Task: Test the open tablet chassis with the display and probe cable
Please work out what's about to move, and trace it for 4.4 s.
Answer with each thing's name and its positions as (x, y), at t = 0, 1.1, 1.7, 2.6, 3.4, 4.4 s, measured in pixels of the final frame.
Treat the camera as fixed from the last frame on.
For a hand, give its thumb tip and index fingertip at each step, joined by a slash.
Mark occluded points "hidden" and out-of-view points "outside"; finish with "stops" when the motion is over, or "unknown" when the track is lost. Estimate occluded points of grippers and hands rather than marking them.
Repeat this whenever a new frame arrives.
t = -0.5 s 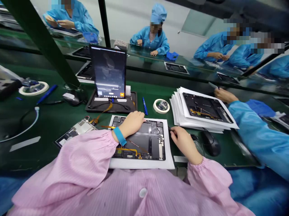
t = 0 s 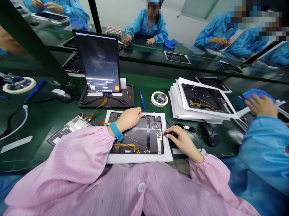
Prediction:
black probe cable: (168, 133) (164, 130) (165, 132) (163, 131) stops
left hand: (142, 115)/(139, 115) (143, 112)/(142, 114) (142, 113)/(141, 115) (114, 84)/(116, 85) (93, 89)/(91, 87) (90, 66)/(89, 65)
right hand: (167, 134)/(166, 133) (164, 134)/(161, 128) (167, 133)/(162, 126) stops

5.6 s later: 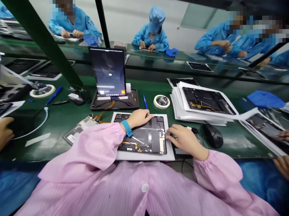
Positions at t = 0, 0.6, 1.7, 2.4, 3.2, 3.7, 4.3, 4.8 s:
black probe cable: (169, 134) (174, 119) hidden hidden hidden hidden hidden hidden
right hand: (169, 134)/(170, 134) (175, 123)/(171, 113) (169, 132)/(167, 133) (166, 133)/(165, 134) (167, 132)/(167, 133) (166, 132)/(167, 133) (163, 137)/(163, 126) (163, 137)/(162, 127)

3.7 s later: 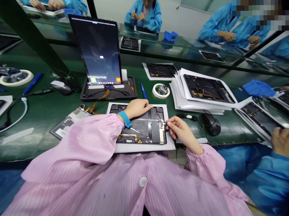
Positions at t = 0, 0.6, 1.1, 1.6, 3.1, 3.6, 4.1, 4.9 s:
black probe cable: hidden hidden hidden hidden hidden hidden (175, 116) (169, 122)
right hand: (167, 122)/(168, 123) (164, 127)/(164, 116) (164, 127)/(163, 117) (177, 127)/(174, 121) unknown

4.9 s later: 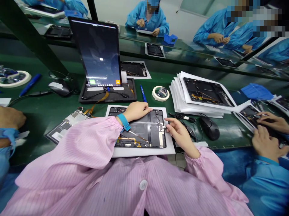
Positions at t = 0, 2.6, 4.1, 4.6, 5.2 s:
blue pen: (143, 94) (143, 94) (176, 112) (178, 118) (174, 109)
black probe cable: (169, 125) (177, 118) hidden hidden hidden
orange flex ribbon cable: hidden hidden (114, 119) (122, 122) (122, 120)
left hand: (152, 109)/(146, 112) (154, 108)/(147, 110) (98, 81)/(95, 80) (127, 122)/(119, 120) (127, 119)/(120, 121)
right hand: (166, 125)/(164, 120) (187, 127)/(187, 117) (169, 107)/(163, 110) (163, 116)/(165, 119) (160, 105)/(160, 105)

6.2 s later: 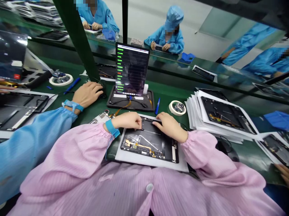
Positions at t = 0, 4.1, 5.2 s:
open tablet chassis on white sheet: (227, 115) (173, 122) (151, 134)
left hand: (140, 128)/(139, 130) (141, 113)/(142, 109) (140, 124)/(141, 125)
right hand: (154, 121)/(157, 120) (203, 117)/(198, 116) (142, 128)/(143, 127)

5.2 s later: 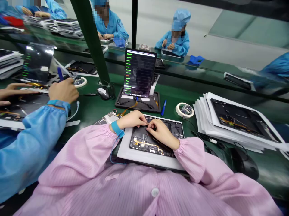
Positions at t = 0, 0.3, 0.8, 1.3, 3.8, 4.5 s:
black probe cable: hidden hidden hidden hidden (195, 136) (188, 142)
orange flex ribbon cable: (144, 125) (145, 127) (145, 129) (145, 129) hidden (133, 123)
left hand: (146, 125)/(147, 126) (145, 126)/(147, 127) (145, 127)/(147, 129) (148, 129)/(147, 130) (215, 172)/(236, 151) (169, 121)/(166, 120)
right hand: (147, 129)/(149, 128) (149, 128)/(149, 129) (149, 128)/(149, 129) (149, 129)/(150, 129) (195, 137)/(194, 138) (190, 142)/(186, 142)

